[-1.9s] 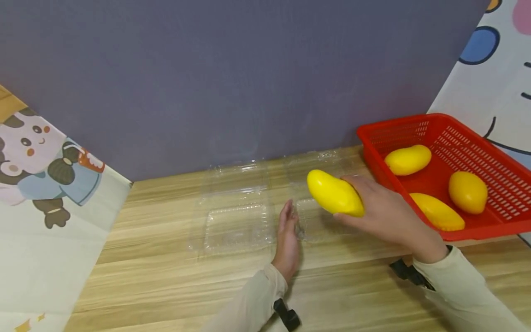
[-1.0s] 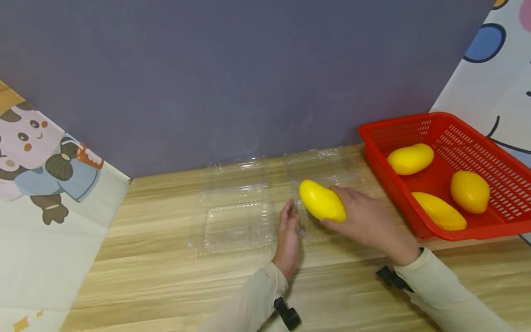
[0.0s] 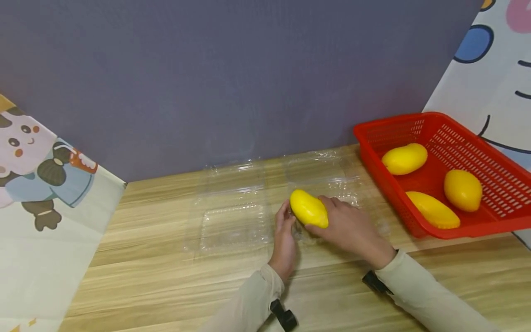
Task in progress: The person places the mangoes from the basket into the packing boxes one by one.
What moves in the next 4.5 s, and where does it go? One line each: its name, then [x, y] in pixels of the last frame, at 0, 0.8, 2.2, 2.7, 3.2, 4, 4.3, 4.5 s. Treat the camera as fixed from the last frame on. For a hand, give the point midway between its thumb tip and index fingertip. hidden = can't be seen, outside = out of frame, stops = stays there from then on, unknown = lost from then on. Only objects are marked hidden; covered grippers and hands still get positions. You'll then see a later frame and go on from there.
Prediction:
long yellow mango: [309, 209] [319, 217] [316, 215] stops
right hand: [317, 215] [329, 217] [325, 218] stops

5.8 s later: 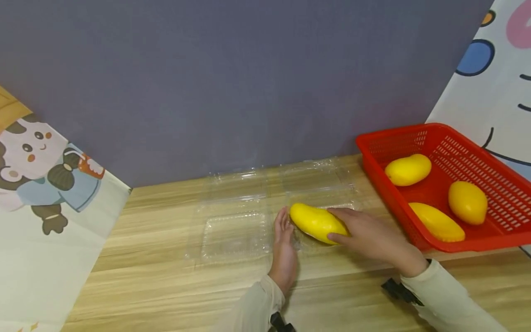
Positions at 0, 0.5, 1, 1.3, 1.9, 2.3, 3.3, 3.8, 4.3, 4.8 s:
orange-yellow mango: [436, 222] [436, 222] [436, 222] [436, 222] [436, 222] [436, 222] [422, 214] [422, 214] [425, 205] [429, 196]
right hand: [331, 224] [329, 225] [335, 215] [367, 193] [427, 209] [428, 212] [423, 219] [426, 219] unknown

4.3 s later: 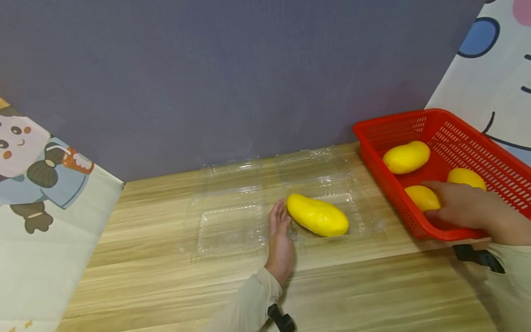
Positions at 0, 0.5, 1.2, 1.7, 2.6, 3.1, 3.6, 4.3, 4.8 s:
orange-yellow mango: [429, 197] [432, 187] [433, 181] [433, 180] [406, 179] [387, 181] [351, 188] [342, 196] [338, 197]

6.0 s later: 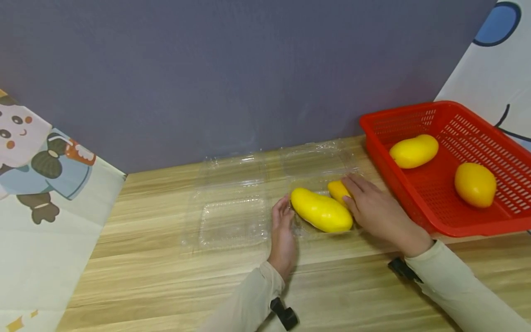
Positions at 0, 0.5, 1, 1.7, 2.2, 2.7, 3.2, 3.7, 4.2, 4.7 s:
orange-yellow mango: [341, 193] [348, 191] [350, 192] [350, 194] [348, 198] [346, 203] stops
left hand: [293, 205] [293, 204] [293, 205] [293, 204] [289, 194] [283, 184] [281, 181] [278, 175] [275, 168] [277, 166]
right hand: [346, 191] [324, 209] [321, 207] [319, 210] [324, 200] [350, 167] [354, 165] [361, 157] [363, 153] [366, 154]

